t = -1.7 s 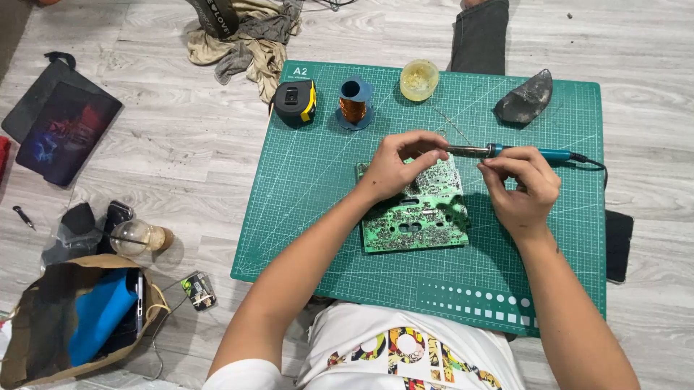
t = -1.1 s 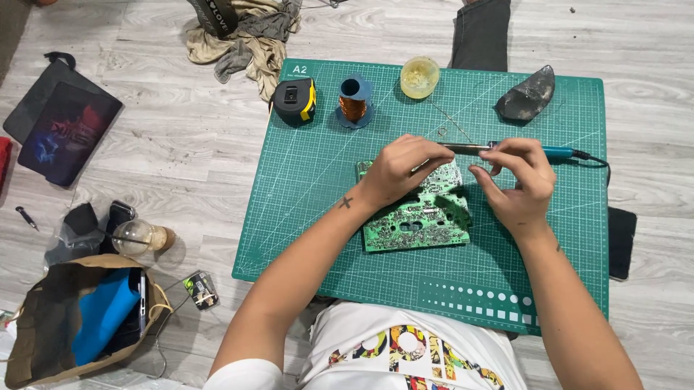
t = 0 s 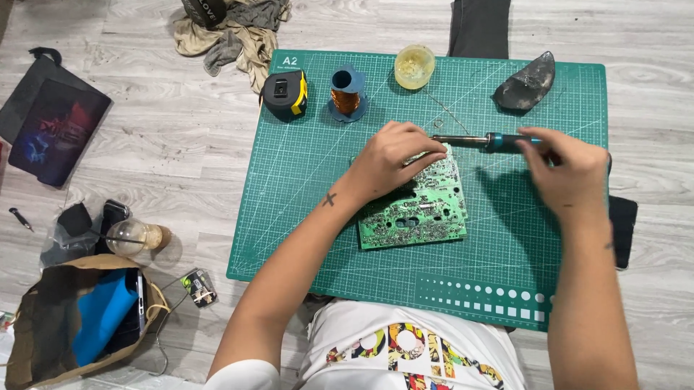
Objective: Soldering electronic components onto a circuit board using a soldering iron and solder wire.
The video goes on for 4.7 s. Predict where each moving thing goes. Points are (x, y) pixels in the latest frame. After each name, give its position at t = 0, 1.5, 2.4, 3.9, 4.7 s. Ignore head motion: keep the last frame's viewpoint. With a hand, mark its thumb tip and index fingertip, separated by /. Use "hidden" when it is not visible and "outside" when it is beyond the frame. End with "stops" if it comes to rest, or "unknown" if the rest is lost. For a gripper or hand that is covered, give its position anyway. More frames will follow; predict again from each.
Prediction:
teal and black soldering iron: (503, 143) (544, 149) (525, 145) (522, 150) (523, 150)
left hand: (440, 159)/(444, 153) (414, 164)/(417, 159) (412, 167)/(415, 163) stops
right hand: (524, 145)/(525, 126) (560, 145)/(540, 147) (536, 135)/(521, 151) (524, 150)/(515, 158) (525, 150)/(517, 156)

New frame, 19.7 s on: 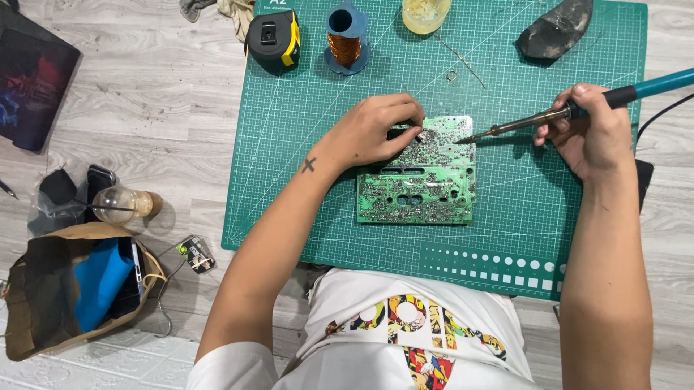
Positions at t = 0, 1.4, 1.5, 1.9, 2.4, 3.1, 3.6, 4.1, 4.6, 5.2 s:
teal and black soldering iron: (574, 108) (566, 116) (567, 116) (617, 93) (533, 211) (535, 163) (535, 150) (547, 120) (527, 108) (567, 98)
green circuit board: (415, 171) (415, 171) (415, 171) (417, 175) (403, 191) (431, 183) stops
left hand: (415, 127)/(416, 125) (416, 127)/(416, 125) (415, 128)/(416, 126) (393, 137)/(393, 133) (362, 182)/(362, 174) (378, 205)/(379, 201) (391, 125)/(390, 120) (388, 111)/(389, 111) (425, 77)/(429, 78) (448, 96)/(454, 91)
right hand: (578, 86)/(564, 100) (568, 97)/(556, 108) (570, 97)/(556, 108) (629, 88)/(598, 67) (526, 211)/(528, 185) (530, 166)/(519, 146) (540, 147)/(518, 140) (550, 110)/(552, 110) (529, 121)/(520, 108) (464, 94)/(463, 90)

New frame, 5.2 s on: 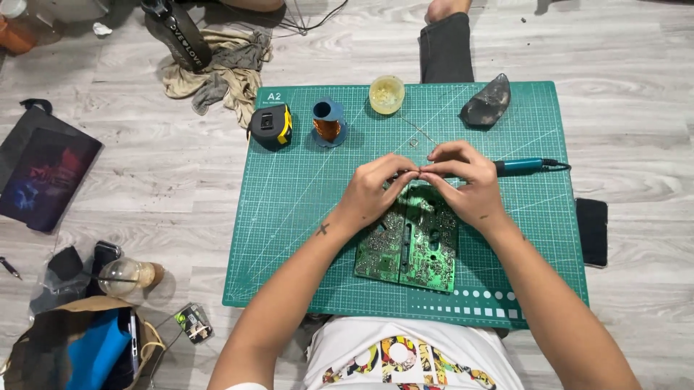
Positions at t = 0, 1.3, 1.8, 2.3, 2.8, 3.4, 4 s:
teal and black soldering iron: (500, 168) (500, 168) (500, 168) (500, 168) (500, 168) (493, 151) (477, 180)
left hand: (413, 171)/(417, 167) (417, 175)/(420, 171) (412, 175)/(415, 170) (413, 178)/(417, 173) (393, 174)/(393, 171) (388, 188)/(392, 185) (388, 192)/(390, 189)
right hand: (424, 169)/(423, 166) (428, 170)/(427, 170) (425, 171)/(426, 172) (425, 175)/(428, 172) (481, 187)/(479, 161) (521, 146)/(516, 144) (487, 173)/(476, 183)

